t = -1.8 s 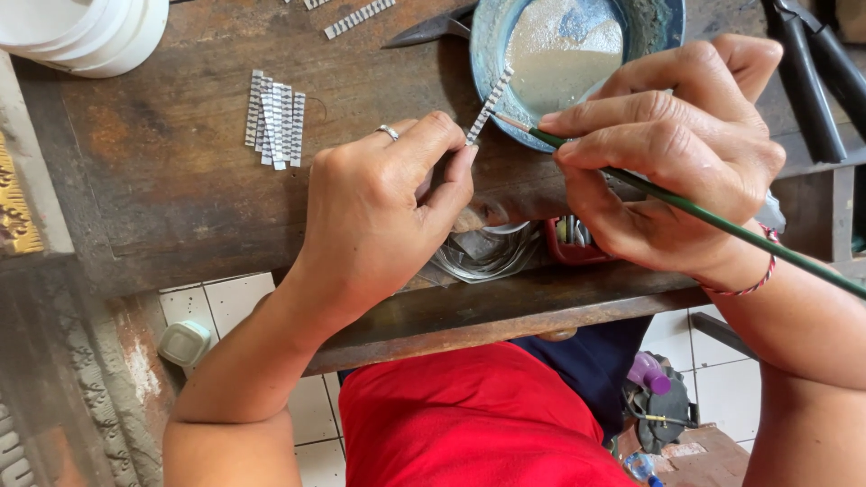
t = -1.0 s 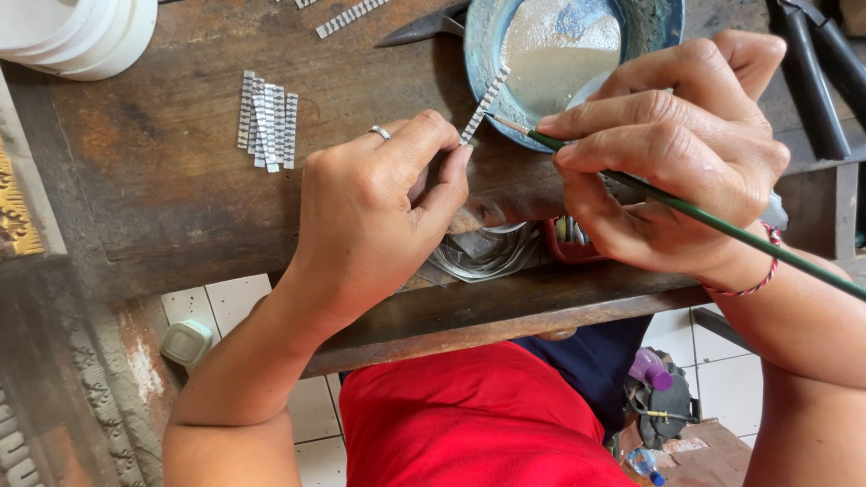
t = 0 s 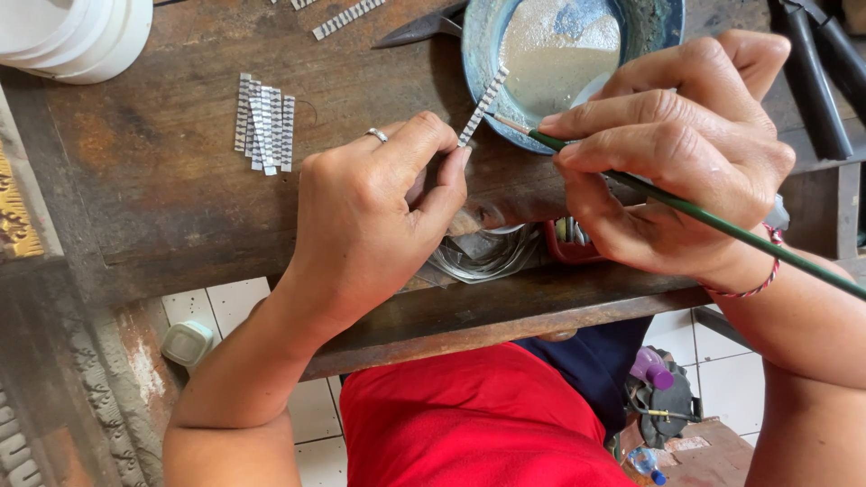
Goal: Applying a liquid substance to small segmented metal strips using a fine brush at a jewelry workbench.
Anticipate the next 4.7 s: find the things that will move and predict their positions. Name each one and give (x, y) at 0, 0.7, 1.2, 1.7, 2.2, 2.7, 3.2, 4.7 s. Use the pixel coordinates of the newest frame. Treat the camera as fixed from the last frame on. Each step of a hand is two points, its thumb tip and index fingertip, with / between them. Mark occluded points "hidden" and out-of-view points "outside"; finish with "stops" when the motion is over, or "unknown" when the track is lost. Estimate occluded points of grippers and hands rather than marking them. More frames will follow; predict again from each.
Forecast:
fine green-handled brush: (681, 204) outside outside (705, 2) (673, 80) (679, 105) (689, 105) (691, 110)
right hand: (571, 142)/(572, 156) outside (682, 3)/outside outside (650, 81)/(684, 77) (605, 96)/(644, 101) (595, 99)/(630, 103) (595, 102)/(628, 106)

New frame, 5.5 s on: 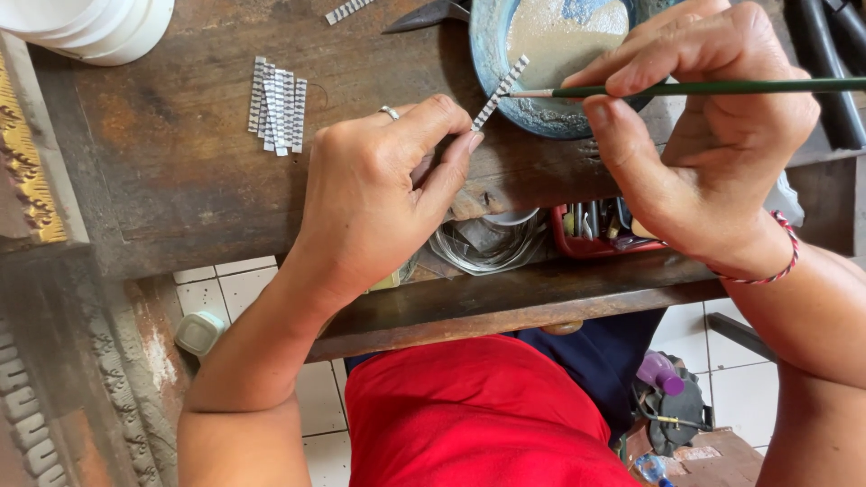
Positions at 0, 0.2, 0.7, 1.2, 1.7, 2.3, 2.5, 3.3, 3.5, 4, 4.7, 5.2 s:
fine green-handled brush: (693, 88) (693, 89) (695, 92) (699, 102) (694, 102) (693, 104) (691, 102) outside (741, 49) (707, 120) stops
right hand: (601, 82)/(632, 85) (599, 82)/(630, 85) (603, 85)/(634, 88) (592, 89)/(622, 94) (587, 90)/(617, 99) (593, 91)/(620, 98) (589, 88)/(615, 96) outside (656, 50)/(686, 54) (589, 96)/(604, 107) stops

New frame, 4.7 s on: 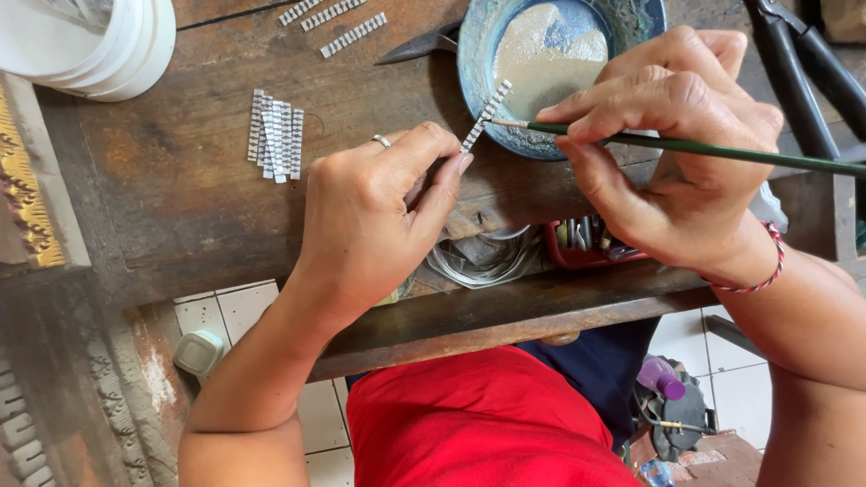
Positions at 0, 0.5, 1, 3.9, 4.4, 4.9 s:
fine green-handled brush: (678, 145) (677, 145) (732, 63) hidden (665, 22) hidden
right hand: (568, 120)/(587, 131) (570, 124)/(586, 131) (662, 66)/(727, 54) unknown

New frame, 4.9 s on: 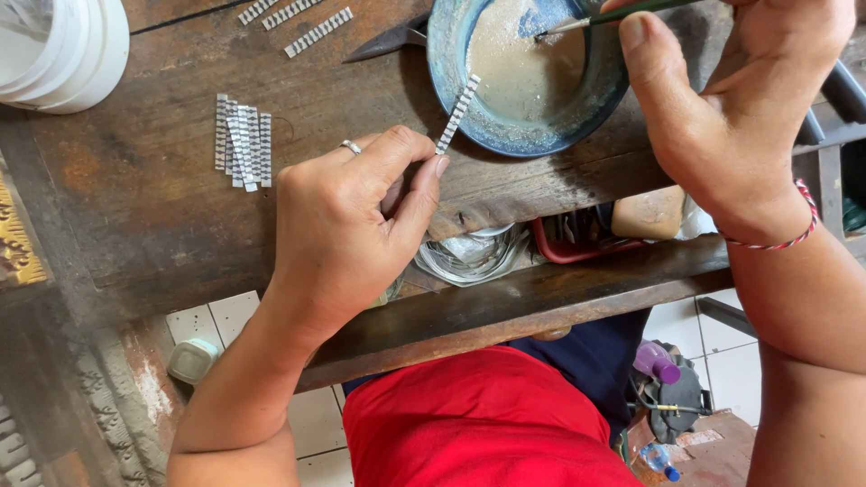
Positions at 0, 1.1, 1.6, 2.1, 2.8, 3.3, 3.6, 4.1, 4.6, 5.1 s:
fine green-handled brush: hidden (657, 192) (653, 190) (654, 191) (653, 190) (654, 190) (654, 188) (657, 188) (664, 186) (731, 51)

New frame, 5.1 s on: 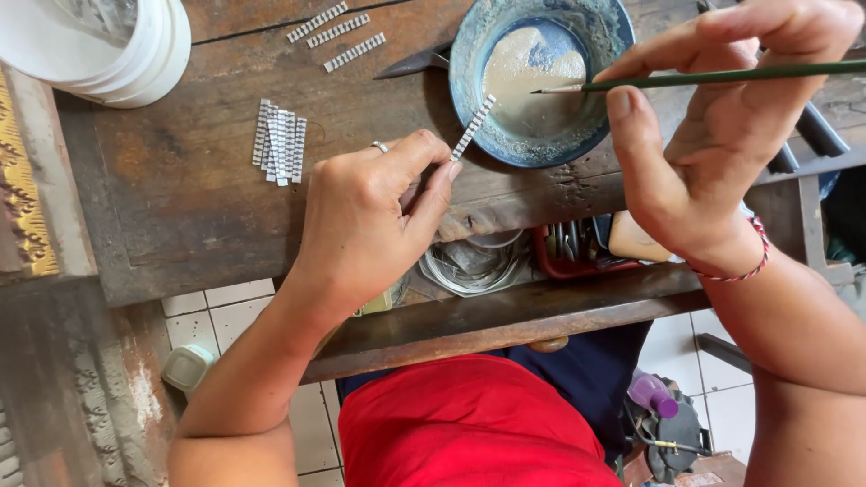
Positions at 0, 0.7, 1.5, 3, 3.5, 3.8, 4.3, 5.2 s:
fine green-handled brush: (704, 78) (690, 49) (672, 47) (640, 187) stops
right hand: (625, 79)/(719, 34) (633, 49)/(671, 46) (634, 47)/(669, 42) (537, 156)/(555, 167) stops

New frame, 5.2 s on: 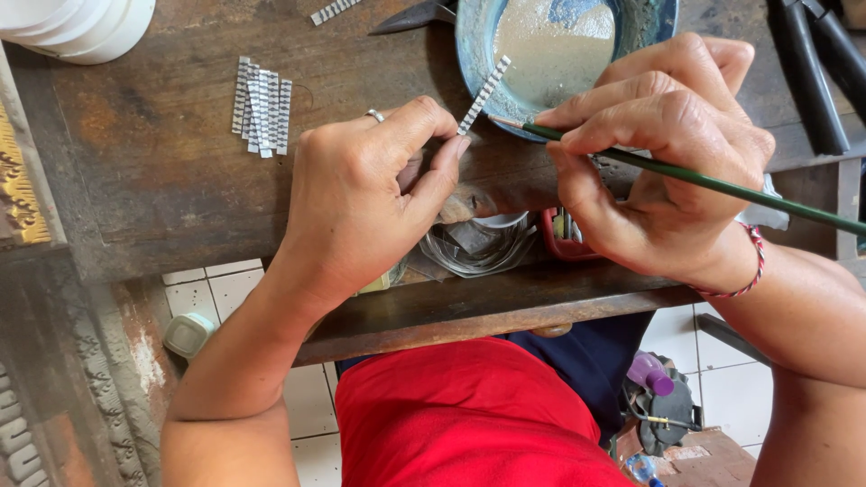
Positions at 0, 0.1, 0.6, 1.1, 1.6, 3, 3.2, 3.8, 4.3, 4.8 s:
fine green-handled brush: (678, 172) (679, 171) (678, 156) (678, 153) outside outside outside (706, 55) (686, 128) (680, 125)
right hand: (560, 131)/(579, 144) (560, 129)/(580, 143) (569, 119)/(589, 137) (574, 116)/(596, 130) outside outside outside (650, 56)/(714, 37) (572, 114)/(611, 118) (569, 115)/(606, 116)

